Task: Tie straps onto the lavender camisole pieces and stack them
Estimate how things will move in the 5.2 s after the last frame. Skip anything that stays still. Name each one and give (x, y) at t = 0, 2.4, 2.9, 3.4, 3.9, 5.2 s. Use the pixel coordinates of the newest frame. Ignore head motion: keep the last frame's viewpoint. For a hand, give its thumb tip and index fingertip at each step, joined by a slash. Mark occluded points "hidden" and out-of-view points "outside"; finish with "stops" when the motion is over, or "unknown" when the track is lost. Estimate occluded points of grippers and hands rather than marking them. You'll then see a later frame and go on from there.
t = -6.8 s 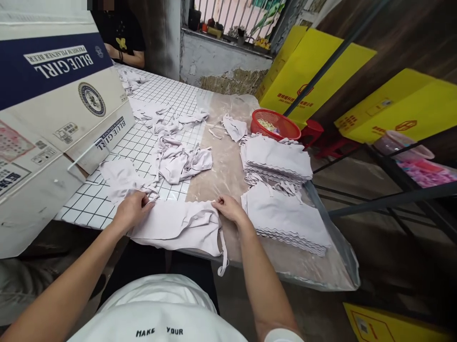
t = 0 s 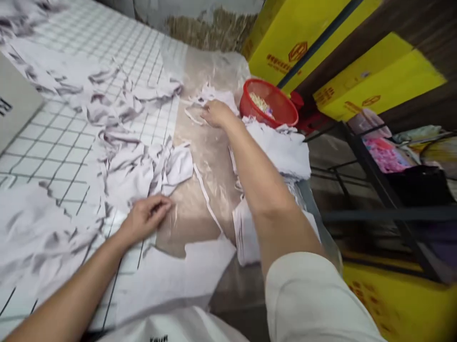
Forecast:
lavender camisole piece: (175, 277) (232, 138) (161, 284) (161, 269) (155, 282) (153, 280)
left hand: (172, 208)/(172, 212) (5, 87)/outside (87, 299)/(88, 294) (218, 261)/(221, 236) (215, 259)/(219, 235) (214, 259)/(220, 236)

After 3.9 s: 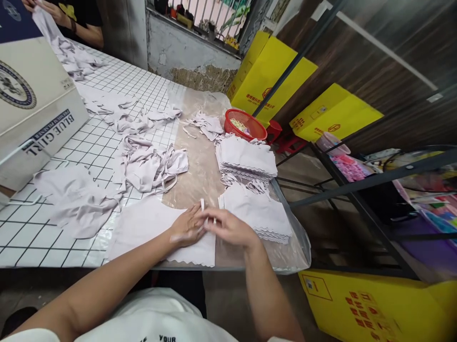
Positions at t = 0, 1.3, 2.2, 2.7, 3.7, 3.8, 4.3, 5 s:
lavender camisole piece: (161, 231) (160, 230) (170, 235) stops
left hand: (205, 229)/(209, 212) (204, 227)/(209, 210) (208, 217)/(203, 219) (196, 213)/(196, 216) (189, 224)/(191, 223) (190, 224)/(191, 225) stops
right hand: (204, 223)/(195, 220) (213, 245)/(208, 252) (208, 206)/(204, 204) (200, 211)/(200, 215) (196, 216)/(197, 221) (196, 217)/(197, 223) stops

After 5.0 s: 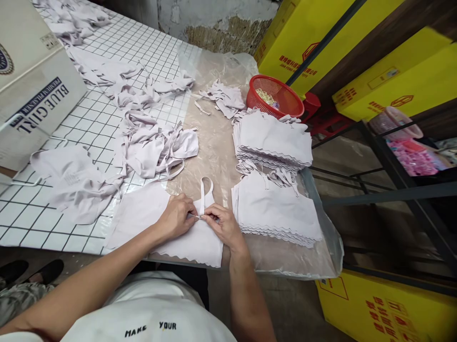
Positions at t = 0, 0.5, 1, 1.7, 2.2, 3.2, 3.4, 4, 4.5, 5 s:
lavender camisole piece: (169, 228) (168, 229) (165, 227) (166, 227) (166, 225) (164, 229) (165, 229) (154, 231) (157, 229) (168, 225)
left hand: (195, 216)/(196, 219) (195, 216)/(191, 221) (196, 219)/(199, 209) (201, 248)/(207, 226) (197, 246)/(203, 227) (162, 204)/(173, 200) (160, 201)/(168, 202) (148, 196)/(167, 186) (147, 197)/(167, 184) (163, 197)/(166, 197)
right hand: (201, 214)/(201, 219) (198, 214)/(197, 218) (204, 209)/(208, 203) (220, 201)/(220, 199) (198, 180)/(193, 177) (151, 175)/(162, 188) (147, 176)/(161, 186) (142, 269)/(145, 268) (166, 268)/(166, 262) (165, 186)/(173, 188)

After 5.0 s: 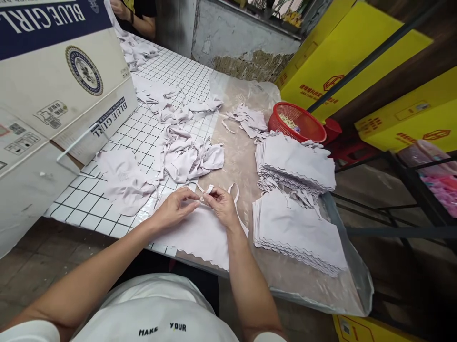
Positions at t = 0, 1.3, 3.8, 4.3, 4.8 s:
lavender camisole piece: (200, 228) (197, 233) (324, 203) (316, 232) (306, 234)
left hand: (198, 202)/(199, 203) (187, 212)/(184, 212) (292, 192)/(294, 186) (303, 234)/(283, 215) (279, 240)/(265, 225)
right hand: (201, 193)/(204, 196) (189, 210)/(193, 211) (357, 213)/(369, 217) (355, 247)/(364, 254) (346, 255)/(351, 260)

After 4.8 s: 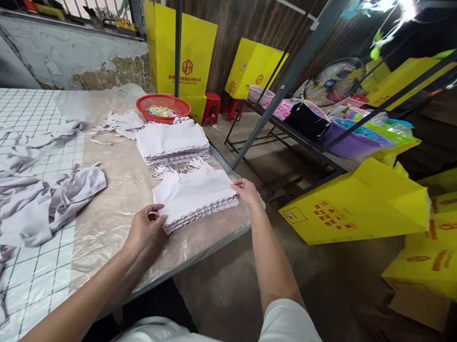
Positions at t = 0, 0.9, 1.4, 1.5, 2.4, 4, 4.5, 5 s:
lavender camisole piece: hidden hidden (10, 218) outside (10, 312) (9, 289) (67, 274) (55, 265)
left hand: (168, 214)/(163, 208) (200, 202)/(190, 179) (24, 220)/(26, 215) (5, 222)/(9, 223) outside (66, 289)/(68, 294) (43, 268)/(47, 262) (26, 251)/(39, 260)
right hand: (228, 185)/(233, 185) (198, 180)/(195, 172) (134, 213)/(135, 209) (90, 234)/(91, 236) (49, 339)/(56, 336) unknown

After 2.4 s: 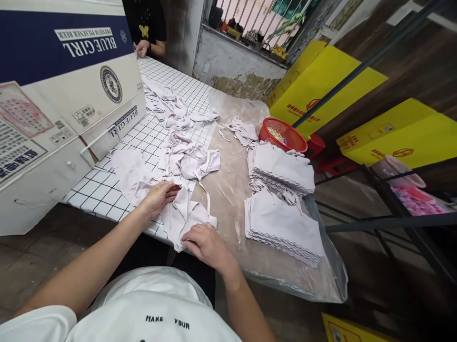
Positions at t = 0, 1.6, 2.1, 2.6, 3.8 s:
lavender camisole piece: (182, 215) (196, 206) (221, 222) (224, 213) (250, 204)
left hand: (177, 181)/(174, 187) (209, 227)/(206, 231) (215, 209)/(209, 204) (224, 196)/(210, 201) (208, 207)/(200, 208)

